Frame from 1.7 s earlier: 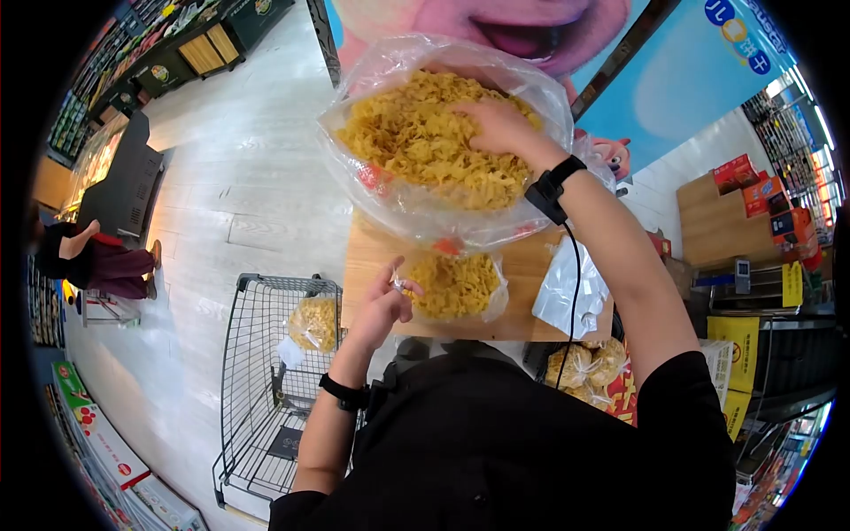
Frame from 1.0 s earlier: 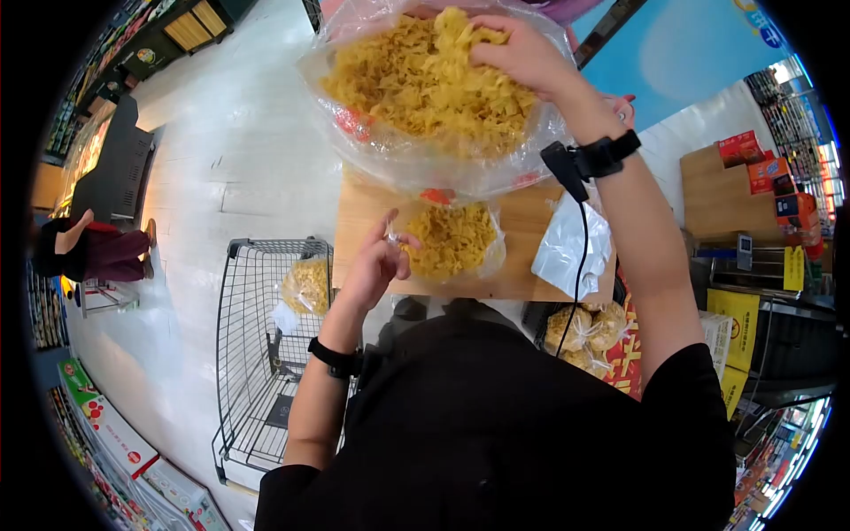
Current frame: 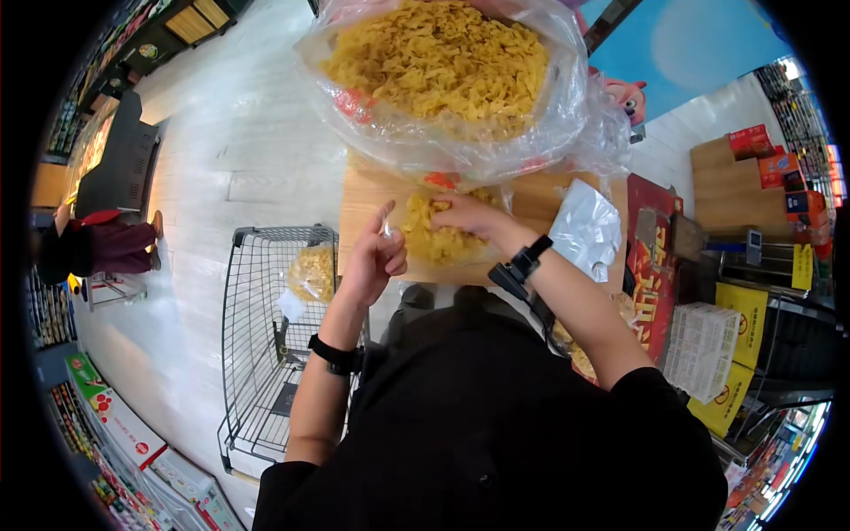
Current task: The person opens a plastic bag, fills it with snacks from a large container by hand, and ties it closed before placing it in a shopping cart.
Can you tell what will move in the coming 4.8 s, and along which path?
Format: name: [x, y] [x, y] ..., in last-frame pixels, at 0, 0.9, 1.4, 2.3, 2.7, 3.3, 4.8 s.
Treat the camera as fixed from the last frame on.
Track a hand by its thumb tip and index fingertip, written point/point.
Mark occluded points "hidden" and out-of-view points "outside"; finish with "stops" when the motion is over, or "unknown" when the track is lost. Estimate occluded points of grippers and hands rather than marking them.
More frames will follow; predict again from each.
small clear plastic bag of snacks: [449, 228] [463, 222] [463, 223] [466, 224] [453, 222] [467, 215] [457, 233]
handful of yellow snacks: hidden hidden [417, 78] [578, 92] [473, 245] hidden hidden
left hand: [390, 242]/[395, 204] [402, 232]/[398, 192] [396, 229]/[390, 197] [401, 218]/[404, 193] [393, 210]/[405, 197] [389, 206]/[405, 192] [428, 229]/[443, 220]
right hand: [431, 224]/[424, 213] [427, 104]/[422, 66] [438, 86]/[420, 56] [602, 100]/[574, 40] [476, 242]/[454, 226] [428, 231]/[409, 202] [486, 231]/[465, 216]

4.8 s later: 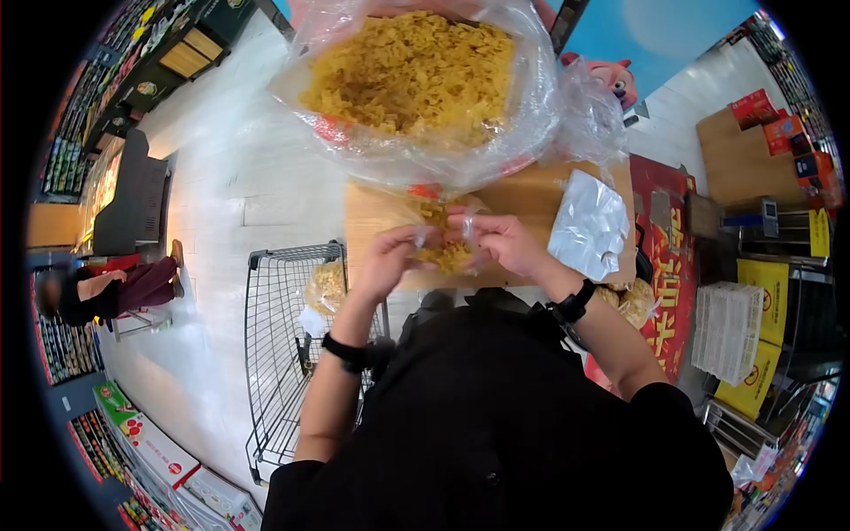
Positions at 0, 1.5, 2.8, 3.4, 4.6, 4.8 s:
left hand: [417, 238]/[431, 227] [389, 219]/[391, 233] [393, 218]/[400, 219] [458, 254]/[462, 245] [438, 239]/[452, 231] [438, 237]/[444, 227]
right hand: [472, 234]/[451, 222] [475, 255]/[488, 253] [479, 214]/[476, 221] [445, 234]/[434, 216] [454, 235]/[440, 208] [452, 236]/[440, 203]

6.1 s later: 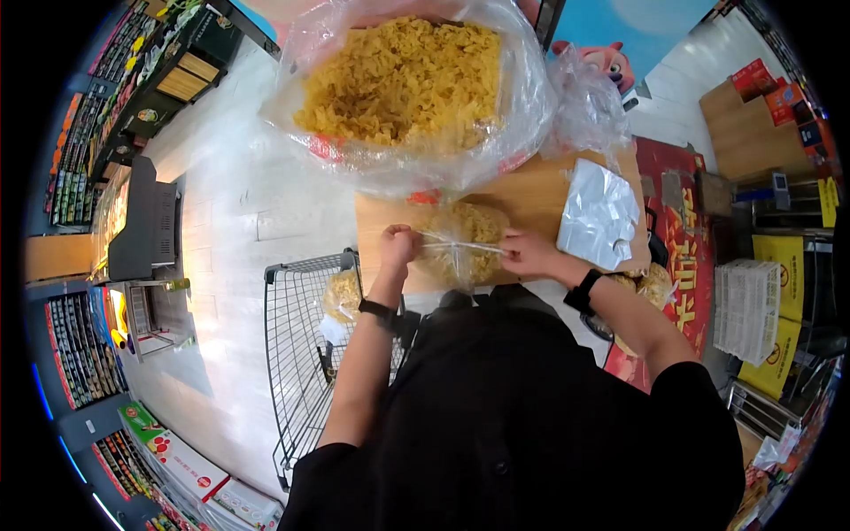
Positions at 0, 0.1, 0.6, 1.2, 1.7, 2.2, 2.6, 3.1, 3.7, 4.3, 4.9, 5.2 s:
small clear plastic bag of snacks: [462, 243] [462, 243] [445, 246] [300, 337] [324, 307] [307, 295] stops
left hand: [416, 238]/[414, 233] [418, 230]/[418, 226] [380, 280]/[388, 274] [260, 355]/[273, 352] [252, 336]/[255, 334] [285, 292]/[291, 290] [449, 265]/[454, 262] [588, 234]/[593, 211] [598, 215]/[595, 211] [594, 239]/[600, 227] [611, 234]/[600, 235] [611, 225]/[602, 228]
right hand: [504, 258]/[516, 256] [492, 252]/[504, 253] [398, 296]/[383, 280] [279, 379]/[275, 376] [360, 287]/[364, 282] [454, 260]/[455, 254] [576, 233]/[597, 219] [604, 222]/[608, 224] [619, 245]/[620, 243] [615, 229]/[611, 235] [635, 225]/[623, 230] [636, 232]/[633, 235]

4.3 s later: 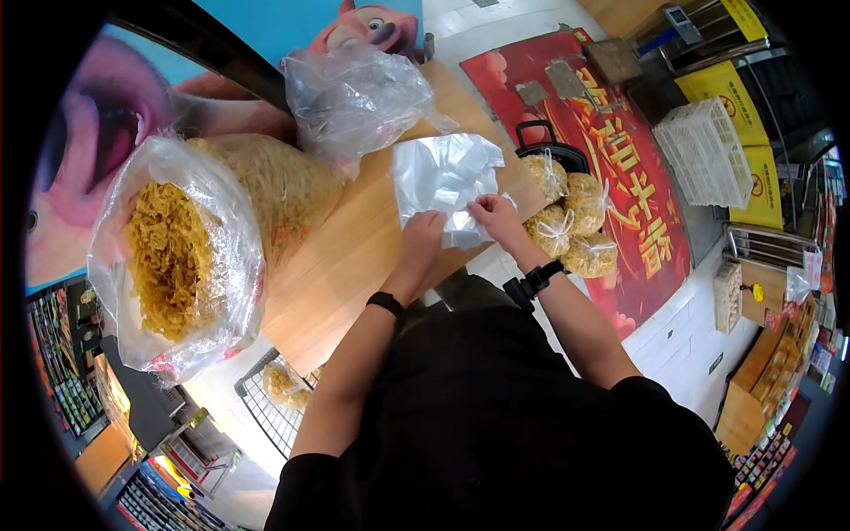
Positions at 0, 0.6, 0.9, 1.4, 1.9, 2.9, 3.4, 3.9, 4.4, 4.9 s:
small clear plastic bag: hidden [448, 195] [455, 201] [455, 201] [421, 207] [325, 309] [317, 331] [335, 330] [303, 337] [310, 332]
left hand: [447, 231]/[446, 216] [452, 226]/[441, 233] [444, 218]/[437, 226] [431, 185]/[430, 177] [417, 176]/[413, 178] [317, 380]/[316, 385] [324, 371]/[311, 368] [320, 323]/[319, 325] [287, 353]/[286, 334] [274, 368]/[270, 366]
right hand: [469, 203]/[470, 209] [482, 192]/[473, 204] [489, 197]/[490, 200] [510, 198]/[511, 181] [435, 254]/[432, 241] [345, 226]/[335, 250] [320, 288]/[328, 292] [309, 305]/[310, 303] [300, 329]/[304, 318] [337, 263]/[343, 265]

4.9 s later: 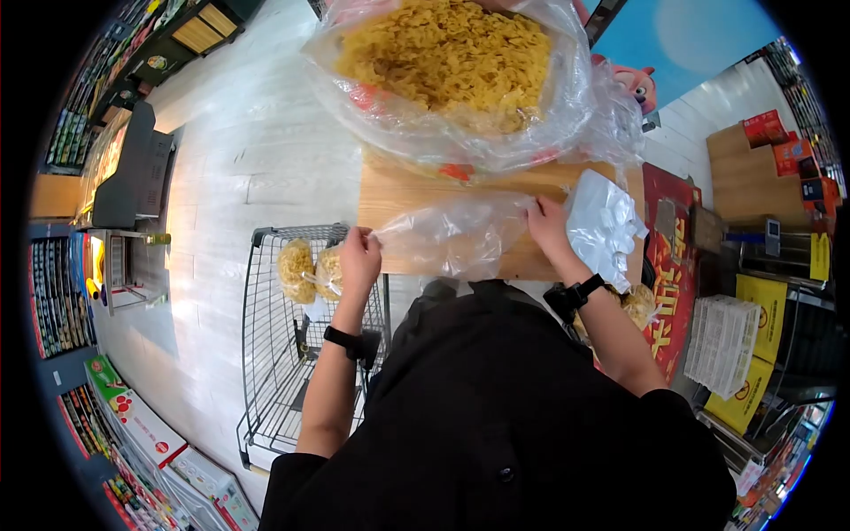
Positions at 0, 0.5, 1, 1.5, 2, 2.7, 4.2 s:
small clear plastic bag: [452, 234] [461, 233] [444, 237] [462, 228] [462, 231] [466, 225] [473, 216]
left hand: [375, 237]/[369, 233] [427, 214]/[427, 222] [383, 226]/[375, 216] [439, 249]/[424, 225] [427, 239]/[426, 225] [440, 241]/[453, 224] [436, 241]/[403, 224]
right hand: [528, 204]/[526, 208] [510, 199]/[504, 185] [485, 242]/[486, 233] [506, 226]/[503, 199] [505, 217]/[507, 208] [493, 223]/[492, 220] [496, 132]/[476, 55]

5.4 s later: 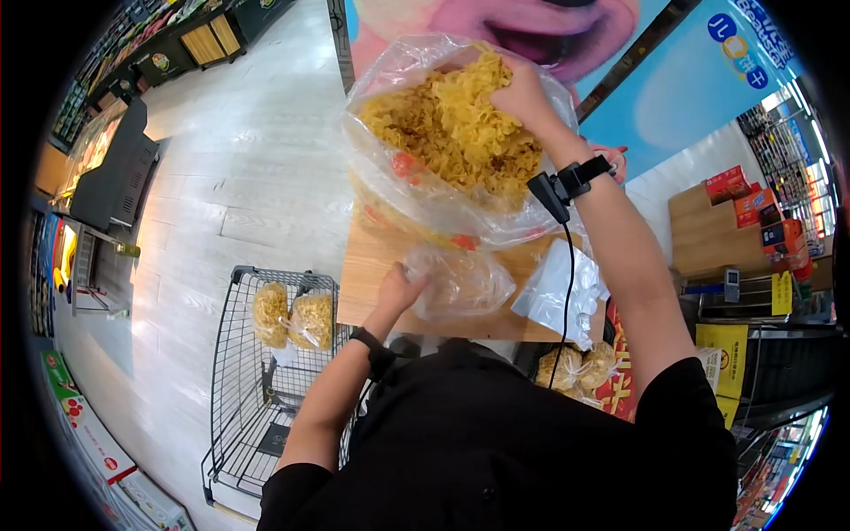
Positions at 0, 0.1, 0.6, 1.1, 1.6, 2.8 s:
small clear plastic bag: [458, 280] [458, 281] [461, 282] [461, 282] [438, 282] [445, 278]
handful of yellow snacks: [474, 106] [479, 101] [530, 106] [595, 153] [552, 294] [449, 281]
left hand: [428, 278]/[406, 272] [427, 277]/[408, 272] [417, 279]/[400, 259] [423, 280]/[410, 268] [424, 300]/[409, 286] [407, 285]/[409, 283]
right hand: [487, 89]/[482, 59] [488, 90]/[481, 62] [537, 80]/[524, 70] [611, 130]/[586, 111] [560, 253]/[533, 234] [454, 269]/[455, 248]

